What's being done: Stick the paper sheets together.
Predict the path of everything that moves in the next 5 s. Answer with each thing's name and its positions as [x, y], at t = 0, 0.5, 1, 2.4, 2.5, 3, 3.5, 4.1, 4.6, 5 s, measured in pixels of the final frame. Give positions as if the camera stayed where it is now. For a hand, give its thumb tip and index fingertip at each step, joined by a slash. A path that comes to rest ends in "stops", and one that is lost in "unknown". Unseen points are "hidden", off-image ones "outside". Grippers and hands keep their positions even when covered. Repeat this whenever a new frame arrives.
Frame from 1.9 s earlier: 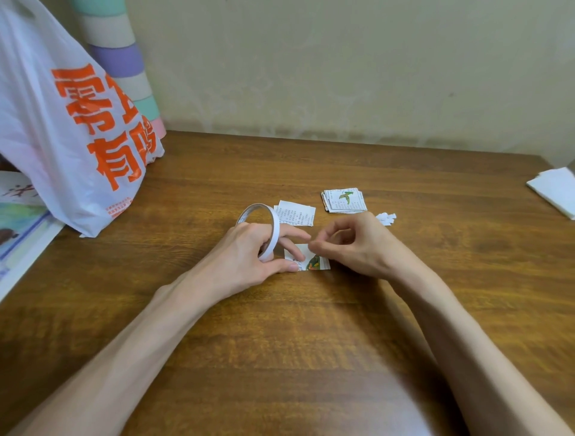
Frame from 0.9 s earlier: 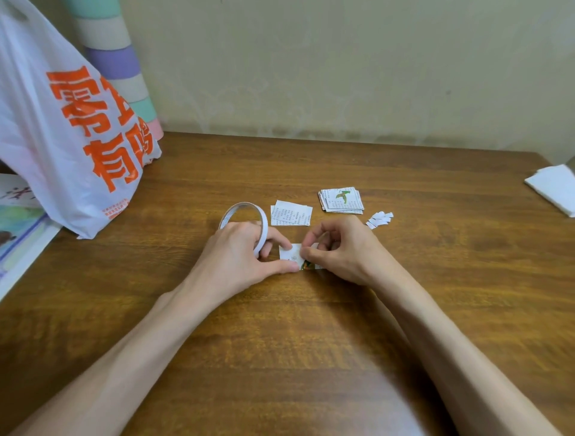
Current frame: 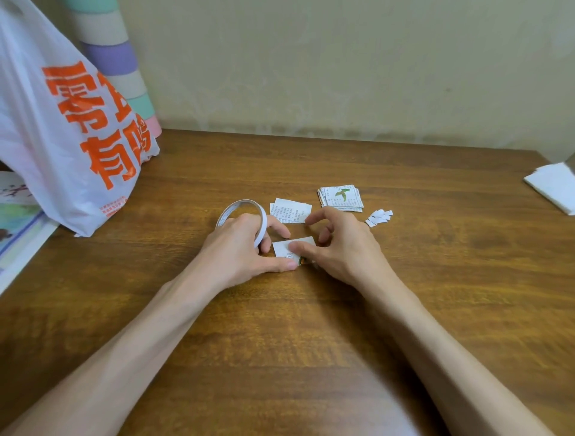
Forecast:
white double-sided tape roll: [242, 226] [239, 225] [257, 230] [231, 205] [230, 208] [226, 211] [233, 204] [251, 220] [245, 219] [244, 220]
paper sheet with blue picture: [291, 210] [291, 210] [291, 210] [291, 211] [291, 211] [289, 207] [290, 209] [299, 239] [305, 253] [302, 254]
left hand: [300, 260]/[290, 234] [298, 261]/[285, 234] [282, 260]/[297, 232] [259, 219]/[248, 247] [255, 216]/[246, 253] [255, 217]/[259, 233] [275, 217]/[274, 206] [281, 229]/[280, 240] [276, 231]/[279, 226] [274, 238]/[277, 228]
right hand: [290, 242]/[309, 223] [306, 234]/[310, 221] [273, 227]/[276, 208] [296, 211]/[296, 206] [297, 209]/[297, 208] [287, 217]/[294, 201] [291, 210]/[292, 217] [312, 228]/[314, 230] [312, 237]/[321, 244] [307, 238]/[315, 242]

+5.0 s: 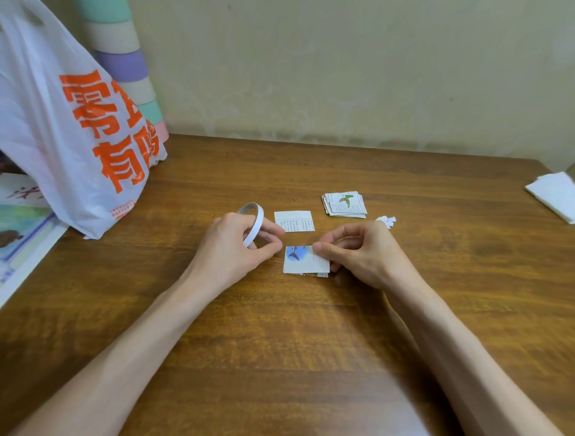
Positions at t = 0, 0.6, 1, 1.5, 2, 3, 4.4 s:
white double-sided tape roll: [251, 225] [244, 226] [244, 227] [243, 227] [244, 227] [260, 228] [263, 224]
paper sheet with blue picture: [306, 259] [304, 259] [304, 259] [304, 261] [305, 261] [306, 237] [294, 230]
left hand: [280, 242]/[283, 233] [284, 253]/[287, 238] [290, 256]/[288, 238] [295, 256]/[292, 242] [294, 258]/[293, 243] [294, 229]/[290, 254] [288, 212]/[286, 259]
right hand: [312, 243]/[320, 247] [311, 246]/[319, 249] [310, 245]/[318, 250] [292, 249]/[315, 238] [316, 254]/[321, 238] [302, 232]/[308, 241] [312, 220]/[305, 240]

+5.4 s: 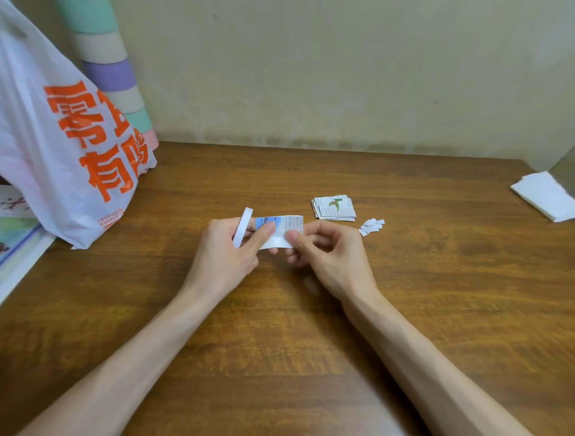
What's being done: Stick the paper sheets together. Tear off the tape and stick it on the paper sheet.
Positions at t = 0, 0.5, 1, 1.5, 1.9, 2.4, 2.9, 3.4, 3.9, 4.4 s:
white double-sided tape roll: [243, 227] [259, 229] [269, 229] [261, 220] [265, 220] [262, 219] [265, 221] [267, 223] [267, 224] [270, 231]
paper sheet with blue picture: [279, 231] [336, 195] [330, 202] stops
left hand: [270, 222]/[271, 237] [286, 236]/[297, 248] [291, 238]/[295, 243] [274, 233]/[278, 244] [281, 229]/[282, 248] [274, 232]/[276, 245] [280, 225]/[298, 229] [278, 224]/[283, 250] [271, 224]/[273, 247] [275, 230]/[277, 255]
right hand: [293, 231]/[295, 240] [355, 189]/[357, 185] [285, 224]/[280, 205] [284, 225]/[284, 219] [290, 224]/[290, 215] [289, 228]/[287, 208] [291, 231]/[291, 201] [289, 228]/[289, 218] [287, 231]/[284, 221] [283, 231]/[285, 236]

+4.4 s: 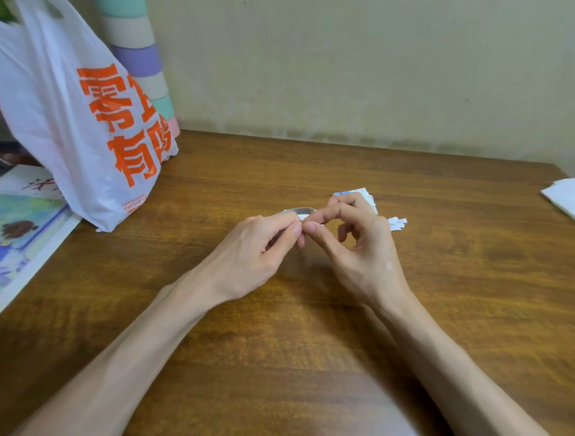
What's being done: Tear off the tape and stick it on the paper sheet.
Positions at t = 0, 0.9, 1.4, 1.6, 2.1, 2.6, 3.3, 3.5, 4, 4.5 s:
white double-sided tape roll: [294, 224] [301, 265] [256, 216] [262, 217] [261, 219] [237, 209] stops
small piece of double-sided tape: [303, 222] [314, 209] [314, 203] [320, 206] [306, 210] [294, 202] [293, 204] [293, 205] [293, 214] hidden
left hand: [299, 223]/[300, 248] [331, 257]/[319, 312] [281, 199]/[306, 242] [301, 216]/[316, 219] [312, 229]/[302, 215] [292, 206]/[288, 208] [289, 209]/[292, 209] [288, 211]/[293, 215] [290, 221]/[292, 222] [287, 225]/[289, 225]
right hand: [307, 225]/[309, 230] [319, 216]/[318, 211] [328, 209]/[314, 207] [326, 213]/[319, 208] [326, 217]/[305, 212] [328, 213]/[295, 203] [324, 216]/[294, 206] [323, 215]/[294, 206] [330, 210]/[299, 220] [328, 216]/[314, 217]

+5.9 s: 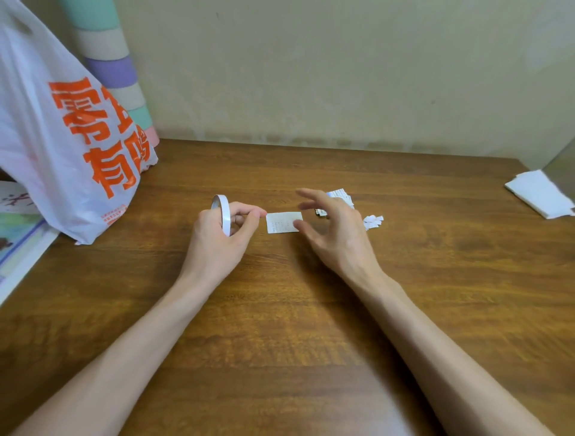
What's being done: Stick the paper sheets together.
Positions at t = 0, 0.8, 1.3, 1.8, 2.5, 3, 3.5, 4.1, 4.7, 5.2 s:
white double-sided tape roll: [221, 217] [220, 217] [218, 217] [217, 217] [217, 219] [221, 211] [209, 210] [210, 213] [233, 221] [225, 217]
paper sheet with printed text: [285, 222] [283, 222] [282, 223] [281, 218] [286, 219] [284, 220] [271, 208] [258, 210] [281, 221] [295, 247]
paper sheet with printed text: hidden hidden hidden hidden hidden [276, 224] [266, 232] [273, 246] [273, 246] [273, 231]
left hand: [255, 209]/[264, 213] [252, 210]/[259, 209] [251, 209]/[258, 208] [250, 209]/[257, 208] [260, 220]/[258, 203] [264, 227]/[263, 221] [273, 216]/[253, 191] [248, 203]/[246, 208] [273, 220]/[273, 224] [272, 234]/[267, 219]
right hand: [298, 222]/[299, 192] [279, 228]/[292, 183] [278, 226]/[285, 192] [291, 225]/[287, 222] [291, 218]/[293, 219] [280, 228]/[279, 217] [277, 217]/[274, 205] [279, 229]/[263, 205] [287, 220]/[293, 189] [300, 244]/[295, 211]

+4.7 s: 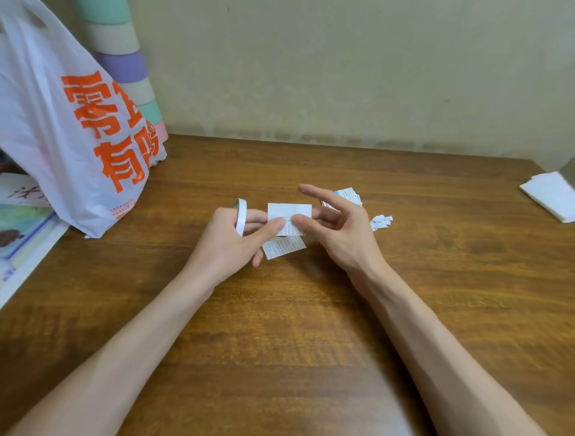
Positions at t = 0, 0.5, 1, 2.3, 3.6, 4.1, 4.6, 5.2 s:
white double-sided tape roll: [241, 218] [233, 214] [234, 207] [229, 209] [242, 213] [244, 214] [254, 220] [261, 228]
paper sheet with printed text: [289, 219] [302, 246] [305, 254] stops
paper sheet with printed text: [283, 245] [281, 229] stops
small piece of double-sided tape: hidden hidden hidden [281, 209] [289, 211] [291, 212] [312, 239] [309, 248]
left hand: [281, 218]/[280, 222] [279, 232]/[274, 216] [278, 214]/[278, 200] [274, 210]/[273, 209] [279, 211]/[282, 210] [281, 210]/[285, 207] [286, 238]/[293, 223] [299, 263]/[294, 242]
right hand: [295, 218]/[301, 187] [307, 242]/[303, 209] [305, 235]/[296, 214] [295, 241]/[279, 214] [297, 211]/[297, 211] [301, 210]/[302, 219] [316, 230]/[314, 246] [315, 239]/[312, 253]

